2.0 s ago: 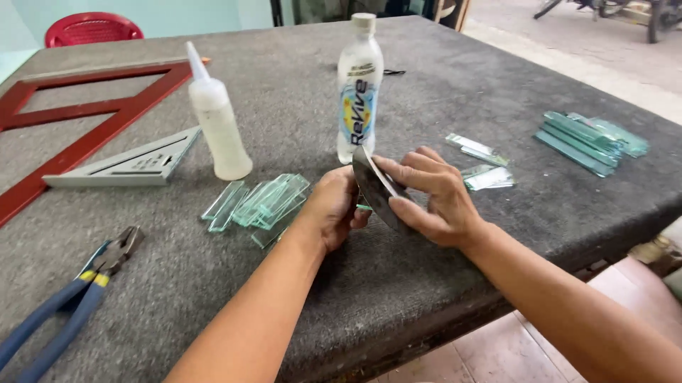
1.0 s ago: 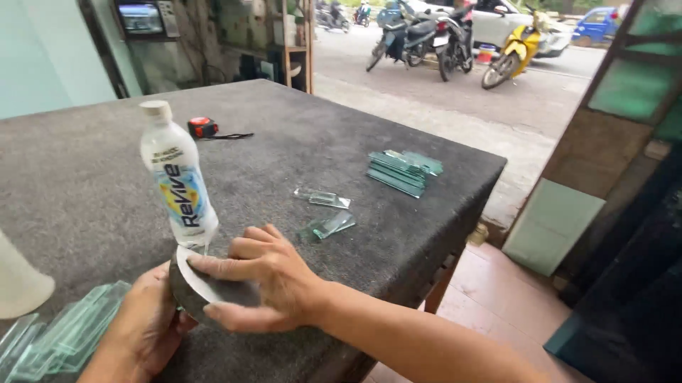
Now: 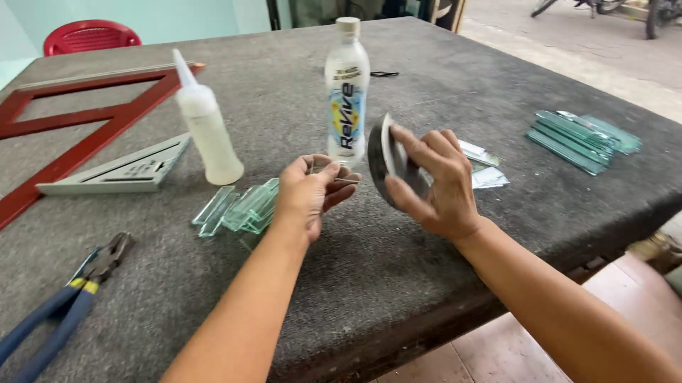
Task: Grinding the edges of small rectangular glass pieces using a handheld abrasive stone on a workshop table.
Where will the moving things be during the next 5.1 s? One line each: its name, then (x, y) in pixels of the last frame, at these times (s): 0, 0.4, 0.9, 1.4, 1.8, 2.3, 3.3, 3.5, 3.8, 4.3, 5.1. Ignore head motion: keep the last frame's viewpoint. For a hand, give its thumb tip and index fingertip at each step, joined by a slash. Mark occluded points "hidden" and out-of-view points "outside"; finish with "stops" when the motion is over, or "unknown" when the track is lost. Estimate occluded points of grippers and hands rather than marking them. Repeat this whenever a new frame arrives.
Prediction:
round dark abrasive stone disc: (392, 163) (374, 162) (407, 144) (405, 146) (382, 158) (381, 167) (371, 181) (370, 177) (382, 149) (358, 176) (380, 155)
small rectangular glass piece: (336, 179) (327, 178) (351, 179) (349, 184) (357, 197) (353, 195) (348, 198) (345, 208) (352, 194) (345, 195) (356, 195)
left hand: (338, 163)/(330, 158) (327, 168)/(321, 169) (344, 166)/(332, 165) (358, 171)/(359, 172) (370, 178)/(362, 182) (364, 171)/(355, 183) (357, 174)/(369, 173) (365, 188)/(372, 185) (359, 183)/(367, 185) (357, 168)/(359, 179) (365, 173)/(356, 190)
right hand: (384, 180)/(392, 130) (363, 189)/(371, 142) (404, 150)/(420, 109) (404, 152)/(417, 109) (375, 184)/(382, 138) (383, 180)/(378, 140) (373, 191)/(367, 152) (371, 191)/(373, 150) (379, 171)/(386, 152) (366, 201)/(364, 149) (389, 167)/(387, 127)

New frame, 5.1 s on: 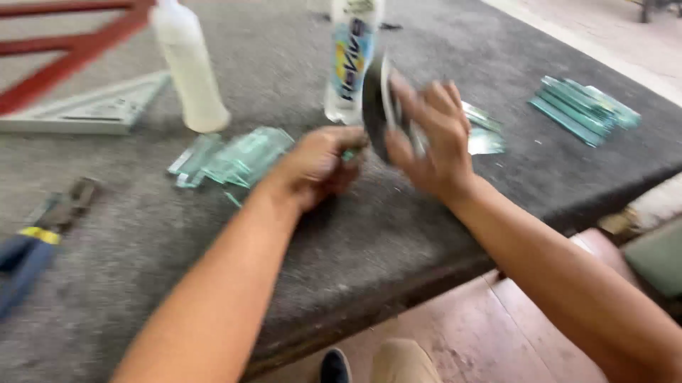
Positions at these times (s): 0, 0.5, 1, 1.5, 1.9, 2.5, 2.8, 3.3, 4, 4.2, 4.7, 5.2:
round dark abrasive stone disc: (382, 109) (387, 114) (377, 111) (409, 106) (378, 127) (384, 115) (377, 129) (395, 98) (433, 80) (389, 109) (420, 101) (445, 94)
small rectangular glass piece: (350, 153) (321, 113) (327, 113) (335, 111) (329, 117) (333, 120) (330, 109) (344, 115) (370, 150) (357, 153) hidden hidden
left hand: (361, 130)/(350, 148) (333, 105)/(323, 112) (339, 109)/(329, 116) (335, 100)/(331, 96) (330, 90)/(324, 104) (326, 94)/(329, 102) (328, 98)/(336, 103) (346, 108)/(347, 122) (373, 144)/(377, 160) (359, 136)/(361, 156) (357, 151)/(354, 150) (253, 88)/(266, 64)
right hand: (391, 124)/(393, 77) (382, 147)/(396, 88) (368, 150)/(375, 101) (418, 116)/(422, 63) (381, 159)/(381, 95) (384, 141)/(392, 86) (377, 158)/(381, 98) (388, 124)/(404, 64) (428, 87)/(448, 43) (387, 126)/(390, 78) unknown

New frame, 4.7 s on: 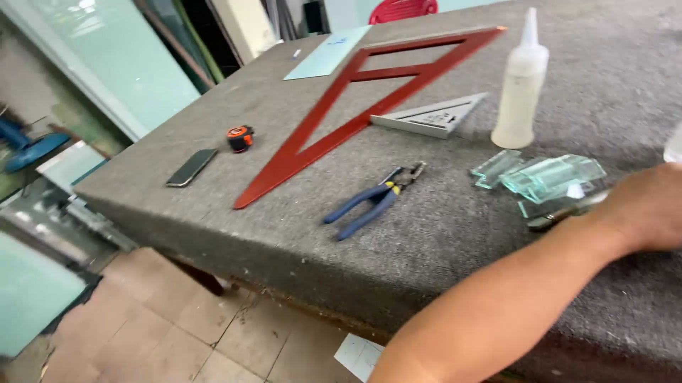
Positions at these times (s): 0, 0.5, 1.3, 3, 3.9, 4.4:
left hand: outside (576, 124)/(602, 102) (575, 158)/(571, 139) outside outside outside

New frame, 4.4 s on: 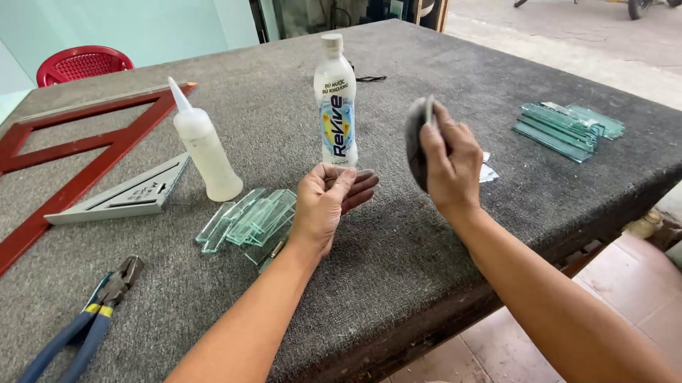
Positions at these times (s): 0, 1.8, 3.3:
round dark abrasive stone disc: (420, 144) hidden (399, 162)
left hand: (356, 166)/(355, 177) (356, 191)/(359, 181) (353, 188)/(346, 187)
right hand: (423, 129)/(429, 104) (292, 193)/(275, 157) (405, 155)/(394, 128)

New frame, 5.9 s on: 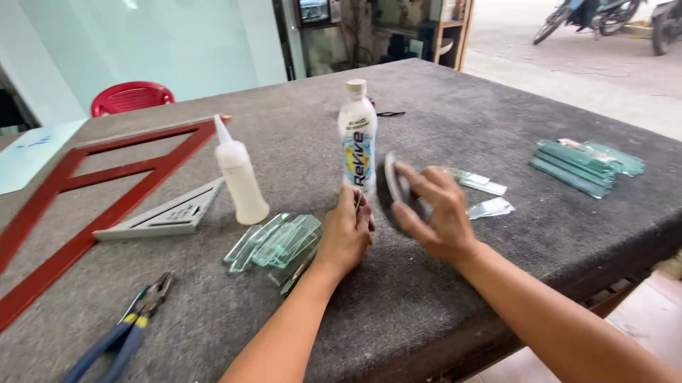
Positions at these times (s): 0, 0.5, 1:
round dark abrasive stone disc: (394, 194) (384, 193) (407, 184)
left hand: (369, 208)/(367, 206) (372, 221)/(368, 213) (370, 217)/(367, 214)
right hand: (390, 209)/(393, 168) (380, 210)/(385, 171) (405, 184)/(412, 156)

